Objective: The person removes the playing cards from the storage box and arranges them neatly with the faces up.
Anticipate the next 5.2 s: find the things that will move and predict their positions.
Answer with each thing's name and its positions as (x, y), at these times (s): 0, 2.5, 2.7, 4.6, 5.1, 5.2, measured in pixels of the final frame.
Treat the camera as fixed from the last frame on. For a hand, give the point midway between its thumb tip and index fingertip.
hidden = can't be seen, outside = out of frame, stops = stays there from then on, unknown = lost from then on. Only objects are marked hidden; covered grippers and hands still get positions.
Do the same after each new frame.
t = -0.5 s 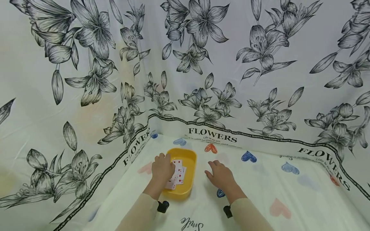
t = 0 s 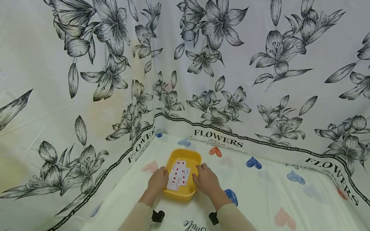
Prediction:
three of diamonds card: (176, 176) (176, 168) (179, 166) (221, 184) stops
right hand: (190, 172) (177, 174) (178, 174) (222, 191) stops

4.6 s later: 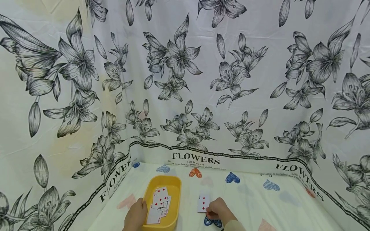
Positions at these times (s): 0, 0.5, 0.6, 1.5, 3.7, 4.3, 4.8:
right hand: (206, 211) (205, 211) (204, 212) (191, 197) (157, 198) (159, 200) (162, 197)

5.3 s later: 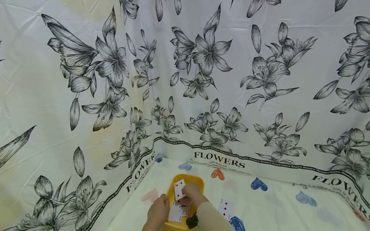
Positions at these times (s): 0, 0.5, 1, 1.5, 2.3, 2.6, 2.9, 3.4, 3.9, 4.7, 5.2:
four of diamonds card: (180, 189) (188, 187) (215, 191) (238, 200) (245, 213) (244, 213) (244, 213) (244, 213) (244, 216) stops
right hand: (181, 192) (188, 190) (214, 194) (238, 204) (247, 219) (247, 219) (246, 220) (245, 216) (224, 200) (191, 194) (181, 195)

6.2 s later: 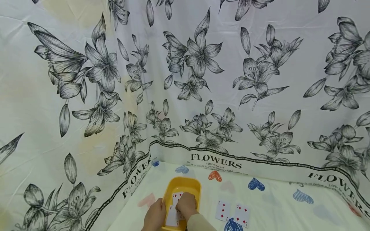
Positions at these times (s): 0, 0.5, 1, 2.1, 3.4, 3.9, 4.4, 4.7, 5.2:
five of diamonds card: (177, 199) (179, 197) (175, 197) (222, 194) (267, 221) stops
right hand: (177, 209) (180, 204) (177, 200) (223, 197) (272, 228) (272, 230) unknown

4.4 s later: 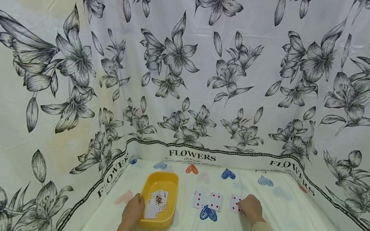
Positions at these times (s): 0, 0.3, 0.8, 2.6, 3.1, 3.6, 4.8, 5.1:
face playing card: (159, 199) (159, 199) (159, 199) (159, 199) (157, 198) (155, 200) (199, 185) (211, 189)

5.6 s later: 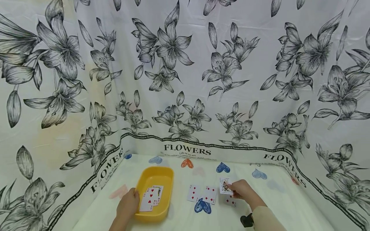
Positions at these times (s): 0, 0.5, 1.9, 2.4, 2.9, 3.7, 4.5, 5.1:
face playing card: (226, 187) (241, 191) hidden (250, 201) stops
right hand: (226, 190) (241, 194) unknown

